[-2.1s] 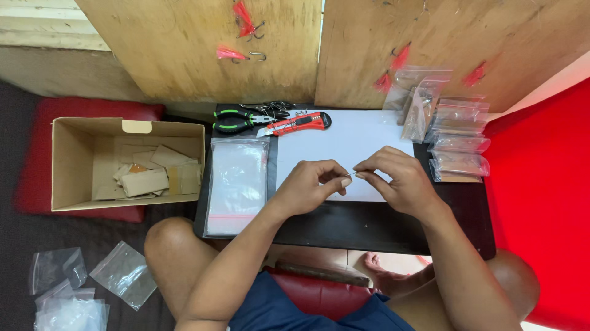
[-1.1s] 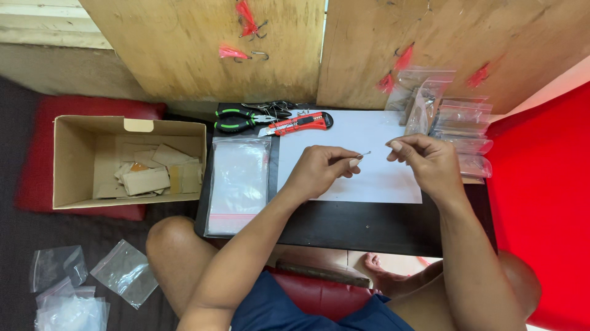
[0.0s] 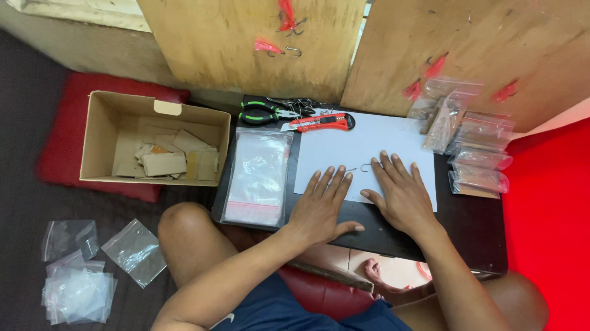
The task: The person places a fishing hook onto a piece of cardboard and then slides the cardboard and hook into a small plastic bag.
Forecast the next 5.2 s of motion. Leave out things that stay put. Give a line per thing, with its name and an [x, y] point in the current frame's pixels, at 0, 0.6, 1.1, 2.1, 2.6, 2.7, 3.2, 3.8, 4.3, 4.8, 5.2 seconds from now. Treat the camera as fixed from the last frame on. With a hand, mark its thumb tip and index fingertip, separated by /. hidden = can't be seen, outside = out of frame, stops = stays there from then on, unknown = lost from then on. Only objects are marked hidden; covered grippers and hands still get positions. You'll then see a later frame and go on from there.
yellowish cardboard scrap: [199, 165] [199, 165] [199, 165] [199, 165] [199, 165] [199, 165] [199, 165] [199, 165] [194, 160] [187, 154] [181, 147]
left hand: [365, 227]/[349, 176] [290, 163]/[293, 144] [267, 156]/[258, 136] [262, 157]/[256, 151] [262, 159]/[257, 159] [260, 157]/[257, 158] [263, 147]/[261, 138] [259, 147]/[259, 144] [212, 133]/[214, 131] [194, 153]/[193, 151] [180, 139]/[175, 137]
right hand: [362, 190]/[372, 161] [370, 184]/[386, 157] [356, 173]/[361, 158] [268, 150]/[270, 143] [267, 142]/[268, 139] [268, 148]/[268, 142] [268, 137]/[265, 132] [271, 142]/[269, 140] [268, 127]/[267, 125] [262, 137]/[259, 133] [277, 138]/[272, 136]

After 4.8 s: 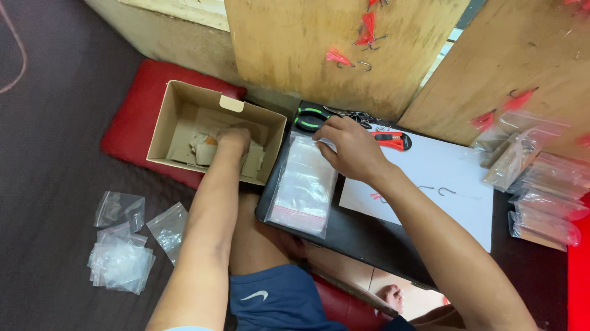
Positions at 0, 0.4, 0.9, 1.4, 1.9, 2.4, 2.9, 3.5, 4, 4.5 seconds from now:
brown cardboard card: hidden hidden hidden hidden hidden hidden [246, 146] [322, 160] [369, 183] [391, 214]
yellowish cardboard scrap: [239, 148] [237, 142] [263, 140] [261, 149] stops
left hand: [241, 148]/[240, 146] [238, 135]/[233, 132] [249, 131]/[252, 122] [233, 137]/[228, 130] [221, 121]/[225, 119] [251, 150]/[249, 146] [249, 146]/[247, 143] [319, 145]/[323, 134] [367, 179]/[366, 176] [388, 210]/[389, 205]
right hand: [320, 145]/[318, 141] [336, 148]/[331, 146] [377, 167]/[371, 162] [368, 177]/[362, 172] [369, 179]/[364, 175] [361, 182]/[355, 178] [329, 167]/[324, 164] [329, 165]/[329, 161] [418, 193]/[414, 184] [423, 184]/[424, 181]

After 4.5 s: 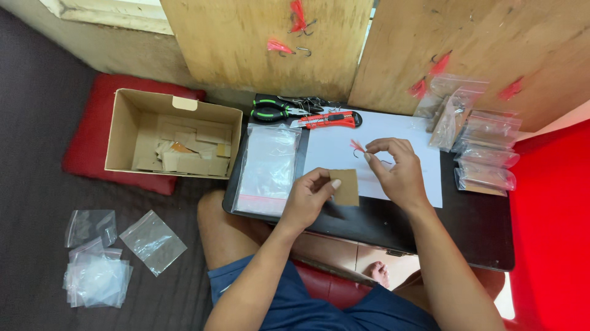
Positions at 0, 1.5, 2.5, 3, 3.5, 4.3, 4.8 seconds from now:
fishing hook rig with red tassel: [363, 152] [367, 141] [388, 181] [391, 167] [384, 158] [373, 164] [378, 163]
brown cardboard card: [343, 187] [374, 166] [374, 180] [367, 173] [373, 168] [362, 161] [367, 161]
left hand: [340, 183]/[341, 179] [367, 162]/[361, 162] [368, 180]/[371, 178] [367, 171]/[372, 169] [370, 164]/[371, 165] [364, 149]/[362, 152] [362, 150]/[361, 156]
right hand: [368, 155]/[368, 152] [389, 184]/[381, 164] [388, 181]/[381, 172] [394, 176]/[394, 173] [383, 167]/[382, 168] [376, 175]/[379, 172] [385, 174]/[385, 176]

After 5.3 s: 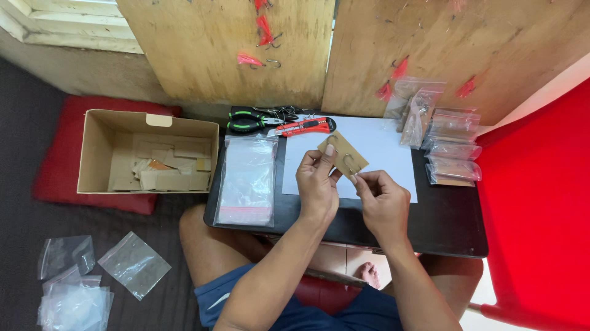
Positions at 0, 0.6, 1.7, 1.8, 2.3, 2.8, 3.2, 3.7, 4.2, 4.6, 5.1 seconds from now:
fishing hook rig with red tassel: [347, 161] [356, 162] [351, 156] [352, 156] [349, 163] [348, 165] [329, 192] [335, 181] [338, 181] [338, 177] [328, 177]
brown cardboard card: [343, 154] [353, 159] [345, 167] [346, 168] [347, 169] [344, 168] [331, 178] [334, 169] [337, 169] [335, 170] [326, 172]
left hand: [332, 145]/[331, 154] [337, 153]/[335, 147] [347, 180]/[341, 164] [346, 180]/[341, 165] [338, 181]/[339, 170] [334, 178]/[332, 164] [332, 170]/[329, 150] [334, 160]/[327, 143] [333, 156]/[328, 147] [342, 174]/[334, 160] [321, 173]/[326, 170]
right hand: [356, 177]/[358, 178] [372, 170]/[372, 166] [354, 165]/[357, 167] [355, 163]/[358, 168] [356, 160]/[357, 167] [355, 160]/[356, 167] [345, 195]/[336, 187] [348, 188]/[345, 177] [352, 181]/[350, 180] [350, 181]/[348, 183] [341, 187]/[338, 188]

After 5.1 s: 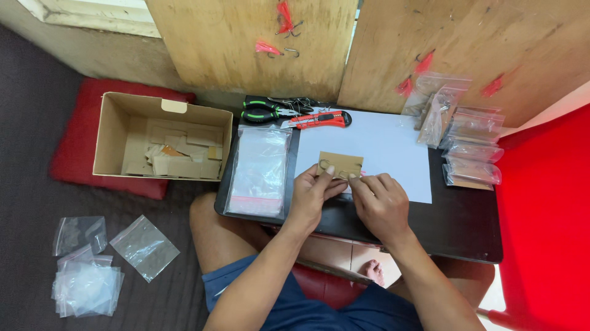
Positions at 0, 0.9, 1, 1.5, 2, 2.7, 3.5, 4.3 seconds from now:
fishing hook rig with red tassel: [342, 172] [346, 168] [346, 168] [347, 170] [357, 180] [350, 172] hidden hidden
brown cardboard card: [340, 166] [339, 168] [339, 168] [340, 169] [355, 178] [358, 170] [367, 165] [367, 167]
left hand: [335, 168]/[340, 164] [330, 165]/[329, 166] [329, 165]/[327, 166] [324, 161]/[324, 167] [343, 168]/[345, 174] [345, 174]/[355, 154] [352, 162]/[356, 159] [351, 166]/[350, 164]
right hand: [354, 182]/[352, 183] [373, 172]/[374, 172] [374, 173]/[374, 173] [373, 174]/[372, 175] [360, 183]/[363, 182] [362, 169]/[365, 166] [363, 166]/[371, 158] [365, 165]/[371, 162]

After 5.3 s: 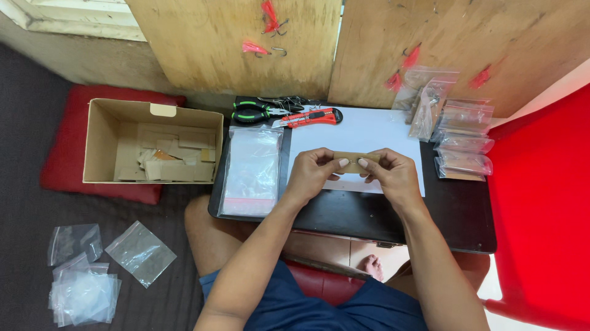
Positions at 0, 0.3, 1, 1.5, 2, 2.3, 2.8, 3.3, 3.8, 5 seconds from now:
fishing hook rig with red tassel: [355, 162] [356, 158] [355, 159] [354, 161] [352, 162] [352, 161] [337, 164] hidden hidden hidden
left hand: [346, 162]/[344, 160] [344, 157]/[341, 156] [339, 158]/[335, 147] [340, 162]/[341, 147] [348, 177]/[346, 160] [340, 170]/[344, 157] [314, 168]/[306, 144] [281, 172]/[262, 149] [274, 170]/[259, 148] [246, 144]/[247, 109]
right hand: [360, 161]/[363, 158] [364, 160]/[365, 151] [364, 164]/[370, 158] [364, 163]/[368, 150] [359, 169]/[359, 161] [359, 173]/[360, 159] [352, 162]/[354, 141] [262, 125]/[258, 123] [258, 137]/[258, 135] [253, 133]/[255, 131]

